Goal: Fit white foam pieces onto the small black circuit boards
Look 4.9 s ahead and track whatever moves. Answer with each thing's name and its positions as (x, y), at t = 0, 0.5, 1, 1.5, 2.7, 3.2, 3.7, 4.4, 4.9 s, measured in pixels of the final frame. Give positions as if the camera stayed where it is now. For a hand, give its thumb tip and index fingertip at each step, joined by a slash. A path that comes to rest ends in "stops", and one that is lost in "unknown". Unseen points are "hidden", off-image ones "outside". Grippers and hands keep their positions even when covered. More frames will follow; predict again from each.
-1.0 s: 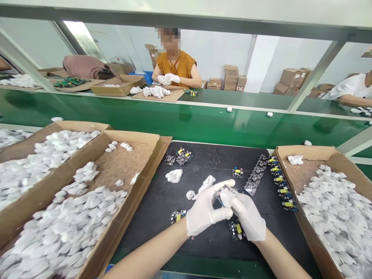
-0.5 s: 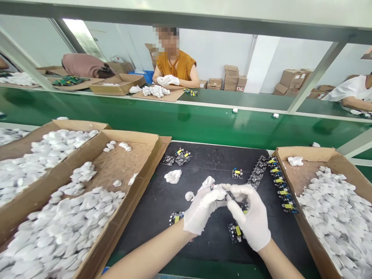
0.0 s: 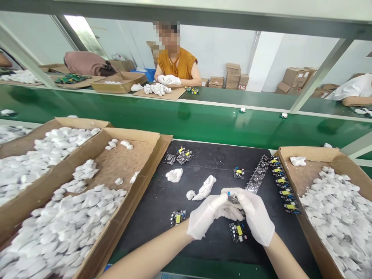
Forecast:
small black circuit board with white foam: (234, 200) (231, 201) (231, 201) (231, 199) (230, 209) (230, 212) (226, 211) (231, 206) (227, 208)
left hand: (230, 194)/(244, 209) (231, 202)/(233, 203) (233, 200)/(238, 201) (237, 201)/(240, 191) (232, 203)/(239, 196) (234, 209)/(239, 192) (238, 219)/(240, 195) (234, 205)/(237, 191) (240, 219)/(240, 197)
right hand: (233, 191)/(222, 192) (235, 198)/(226, 188) (232, 199)/(225, 188) (235, 197)/(227, 177) (236, 198)/(227, 209) (233, 197)/(236, 215) (233, 202)/(224, 216) (233, 192)/(229, 206) (231, 198)/(220, 212)

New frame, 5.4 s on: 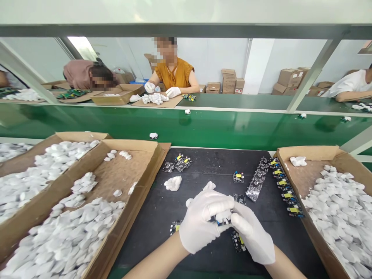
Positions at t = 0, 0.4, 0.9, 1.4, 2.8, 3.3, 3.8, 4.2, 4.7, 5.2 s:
right hand: (231, 213)/(211, 212) (225, 208)/(217, 216) (231, 205)/(216, 204) (224, 209)/(215, 208) (225, 215)/(219, 208) (226, 214)/(223, 209) (232, 201)/(218, 210) (223, 207)/(219, 200) (223, 215)/(218, 202) (223, 218)/(215, 204)

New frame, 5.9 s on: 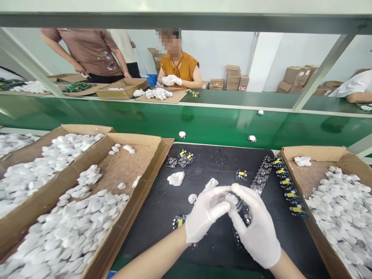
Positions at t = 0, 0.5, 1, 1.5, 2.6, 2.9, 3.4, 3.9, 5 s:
small black circuit board with white foam: (236, 203) (228, 201) (234, 158) (256, 147) stops
large white foam lump: (176, 178) (176, 178) (176, 178) hidden (218, 195) (222, 190) (224, 193) (221, 191) (184, 175)
left hand: (232, 204)/(237, 190) (232, 201)/(232, 195) (208, 176)/(213, 169) (184, 174)/(179, 169) (221, 185)/(217, 185) (222, 187)/(216, 185) (230, 198)/(226, 183) (229, 195)/(225, 179) (189, 204)/(191, 203)
right hand: (233, 206)/(234, 186) (229, 207)/(227, 189) (236, 153)/(244, 143) (246, 136)/(248, 135) (223, 198)/(218, 179) (229, 189)/(225, 173) (230, 189)/(228, 185) (231, 184)/(230, 176) (234, 187)/(226, 183)

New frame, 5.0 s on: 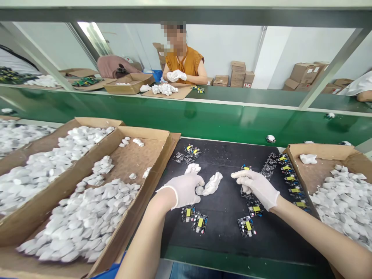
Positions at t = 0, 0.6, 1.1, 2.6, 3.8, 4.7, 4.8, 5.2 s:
small black circuit board with yellow part: (246, 226) (246, 226) (248, 227) (228, 179) (232, 185) (233, 188) stops
small white foam piece: (199, 190) (232, 186) (251, 172) (238, 187) (240, 185) (239, 192) stops
left hand: (197, 196)/(199, 195) (231, 190)/(232, 186) (246, 225)/(247, 207) (230, 185)/(226, 169) (233, 190)/(231, 174) (237, 193)/(236, 179) stops
right hand: (240, 181)/(233, 177) (236, 177)/(230, 190) (250, 168)/(242, 165) (240, 181)/(234, 190) (232, 191)/(229, 179) (242, 178)/(239, 196) (239, 182)/(239, 198) (235, 180)/(242, 198)

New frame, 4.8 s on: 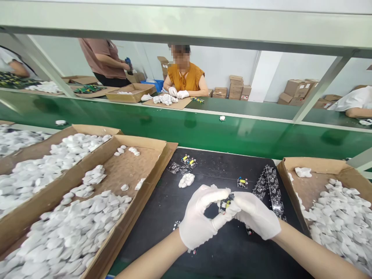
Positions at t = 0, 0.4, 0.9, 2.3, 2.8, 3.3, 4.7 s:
left hand: (231, 210)/(229, 195) (230, 209)/(230, 193) (229, 210)/(228, 192) (231, 209)/(235, 195) (229, 207)/(231, 194) (229, 207)/(230, 192) (232, 221)/(229, 197)
right hand: (233, 198)/(233, 215) (229, 195)/(235, 215) (233, 199)/(234, 210) (226, 199)/(228, 208) (226, 203)/(226, 206) (230, 191)/(229, 203) (227, 207)/(223, 215)

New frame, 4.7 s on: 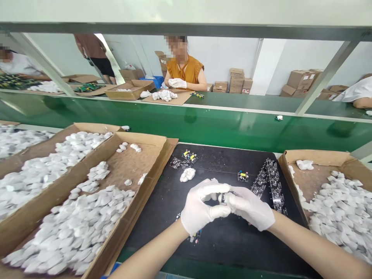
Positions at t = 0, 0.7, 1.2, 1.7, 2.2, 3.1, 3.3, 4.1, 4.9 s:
small white foam piece: (228, 199) (222, 198) (224, 200) (222, 198) (223, 200) (223, 204) (224, 207) (222, 202) (225, 202)
left hand: (232, 212)/(229, 189) (226, 194)/(228, 190) (231, 207)/(233, 189) (230, 209)/(227, 186) (228, 197)/(232, 193) (231, 206)/(232, 189) (233, 214)/(234, 193) (231, 205)/(228, 187) (235, 209)/(234, 188)
right hand: (226, 199)/(223, 206) (223, 194)/(219, 207) (222, 200)/(220, 202) (228, 195)/(219, 201) (222, 196)/(216, 201) (224, 197)/(215, 216) (227, 204)/(216, 218) (224, 193)/(215, 207) (225, 191)/(226, 209)

